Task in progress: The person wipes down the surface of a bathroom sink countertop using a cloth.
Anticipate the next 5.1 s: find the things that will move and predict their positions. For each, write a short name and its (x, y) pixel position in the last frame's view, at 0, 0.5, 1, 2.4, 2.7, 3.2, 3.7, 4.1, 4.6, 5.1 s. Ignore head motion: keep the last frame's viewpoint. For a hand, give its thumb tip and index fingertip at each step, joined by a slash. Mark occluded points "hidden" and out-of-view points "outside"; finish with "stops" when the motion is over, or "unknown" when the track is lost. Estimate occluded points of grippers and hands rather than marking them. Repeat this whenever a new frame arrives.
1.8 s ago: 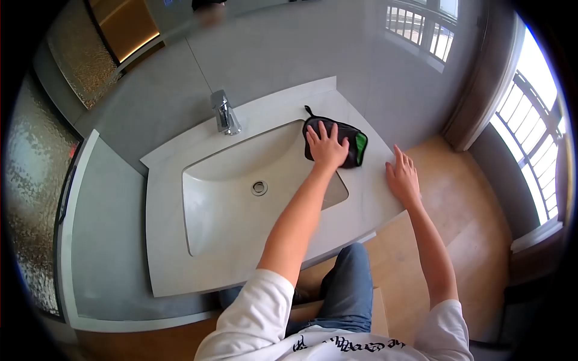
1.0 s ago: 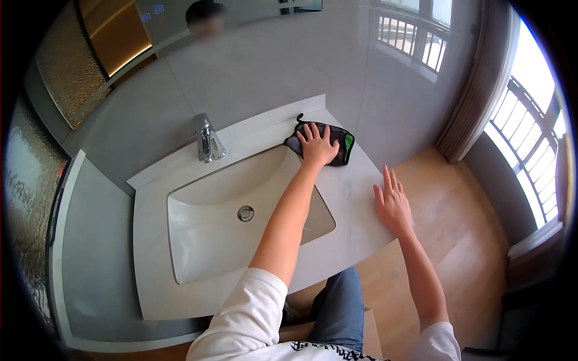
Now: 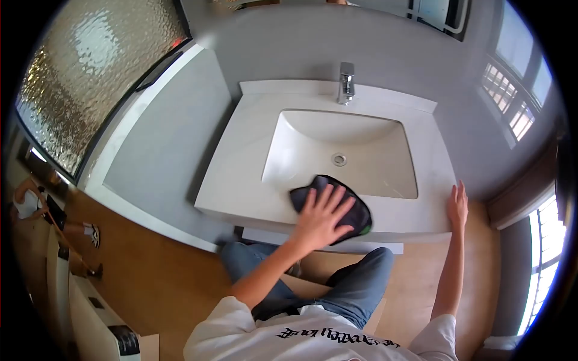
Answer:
dark gray and green cleaning cloth: (332, 208) (264, 200) (241, 196) (250, 124) (260, 105) (318, 106) (356, 114) (382, 110) (415, 124) (428, 214)
left hand: (348, 227)/(351, 197) (296, 202)/(282, 179) (261, 196)/(252, 175) (271, 121)/(250, 113) (278, 100)/(259, 96) (333, 103)/(325, 101) (370, 116)/(363, 113) (389, 106)/(384, 109) (422, 131)/(424, 127) (424, 232)/(438, 224)

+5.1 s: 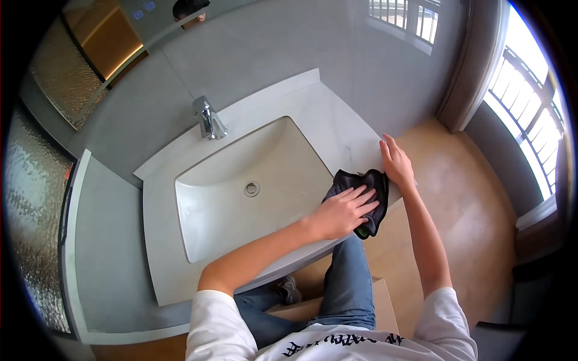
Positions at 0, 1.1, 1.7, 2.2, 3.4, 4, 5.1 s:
dark gray and green cleaning cloth: (359, 199) (335, 132) (298, 248) (180, 285) (172, 258) (161, 189) (178, 273)
left hand: (365, 221)/(377, 202) (353, 142)/(347, 133) (324, 267)/(310, 242) (184, 280)/(163, 277) (187, 249)/(164, 239) (168, 177)/(153, 179) (191, 268)/(170, 258)

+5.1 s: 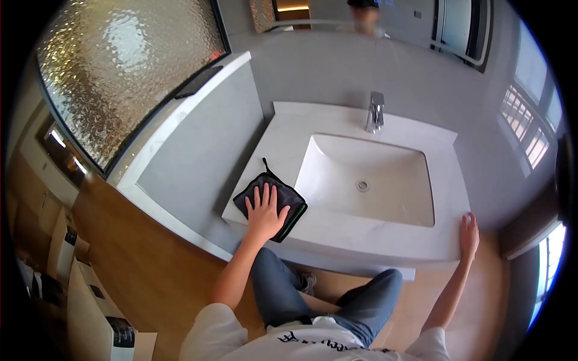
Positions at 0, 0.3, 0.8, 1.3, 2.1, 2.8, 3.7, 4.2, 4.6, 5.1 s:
dark gray and green cleaning cloth: (270, 204) (278, 218) (273, 189) (285, 139) (330, 134) (387, 147) (453, 179) (443, 239) (435, 182) (443, 159)
left hand: (287, 207)/(272, 187) (295, 223)/(278, 204) (294, 190)/(278, 170) (298, 134)/(282, 126) (346, 137)/(339, 121) (394, 147)/(393, 139) (463, 184)/(462, 182) (446, 256)/(454, 246) (448, 189)/(442, 166) (456, 164)/(448, 147)
right hand: (465, 218)/(471, 213) (465, 217)/(471, 212) (464, 217)/(470, 213) (463, 219)/(471, 213) (460, 219)/(471, 211) (459, 221)/(471, 212) (463, 217)/(472, 212) (476, 215)/(478, 210) (470, 215)/(474, 211) (461, 217)/(471, 211)

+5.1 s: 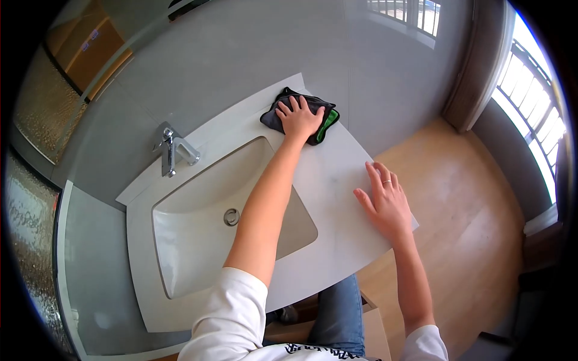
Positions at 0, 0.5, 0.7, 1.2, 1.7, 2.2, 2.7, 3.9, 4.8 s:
dark gray and green cleaning cloth: (301, 116) (316, 127) (333, 159) (336, 222) (286, 130) (297, 141) (340, 209) (288, 122) (385, 202)
left hand: (321, 108)/(299, 97) (341, 125)/(327, 106) (359, 162)/(345, 134) (360, 226)/(351, 191) (302, 122)/(283, 109) (316, 133)/(296, 118) (364, 221)/(343, 193) (331, 271)/(307, 244) (297, 273)/(279, 253)
right hand: (358, 190)/(372, 165) (365, 180)/(380, 158) (391, 165)/(398, 148) (385, 172)/(385, 157) (373, 186)/(374, 169) (370, 184)/(374, 160) (368, 209)/(363, 191) (262, 124)/(274, 105) (360, 194)/(375, 167)

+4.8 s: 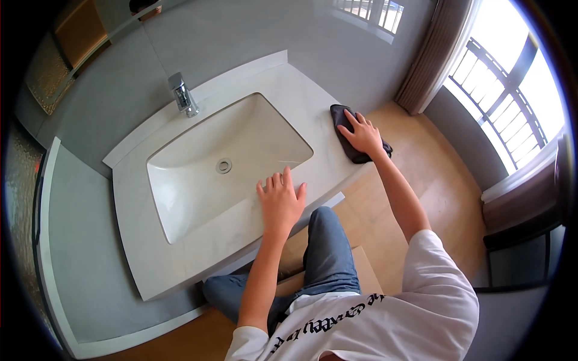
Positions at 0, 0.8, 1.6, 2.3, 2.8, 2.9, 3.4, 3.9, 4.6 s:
dark gray and green cleaning cloth: (358, 134) (339, 149) (361, 147) (322, 173) (303, 187) (277, 204) (263, 212) (202, 247) (201, 252)
left hand: (301, 185)/(285, 169) (218, 222)/(202, 212) (224, 222)/(215, 215) (225, 223)/(215, 215) (226, 221)/(216, 217) (223, 221)/(214, 218) (207, 232)/(193, 223) (170, 246)/(158, 240) (216, 245)/(197, 235)
right hand: (339, 128)/(347, 112) (315, 150)/(323, 127) (367, 150)/(360, 141) (315, 181)/(311, 163) (289, 203)/(281, 178) (263, 222)/(251, 199) (256, 214)/(246, 187) (191, 258)/(178, 235) (239, 206)/(228, 194)

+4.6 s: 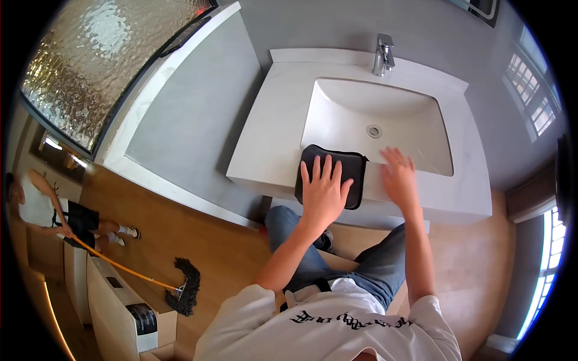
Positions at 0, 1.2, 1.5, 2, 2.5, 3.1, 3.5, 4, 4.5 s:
dark gray and green cleaning cloth: (331, 177) (259, 159) (268, 166) (266, 140) (260, 159) (273, 149) (284, 106) (288, 76) (291, 84)
left hand: (348, 181)/(339, 161) (277, 145)/(261, 134) (289, 173)/(281, 152) (286, 139)/(278, 119) (276, 160)/(262, 141) (294, 150)/(279, 126) (304, 101)/(286, 87) (302, 65)/(279, 62) (309, 80)/(293, 70)
right hand: (385, 168)/(383, 152) (404, 163)/(408, 154) (404, 164)/(407, 156) (405, 162)/(407, 153) (403, 163)/(406, 156) (403, 165)/(405, 159) stops

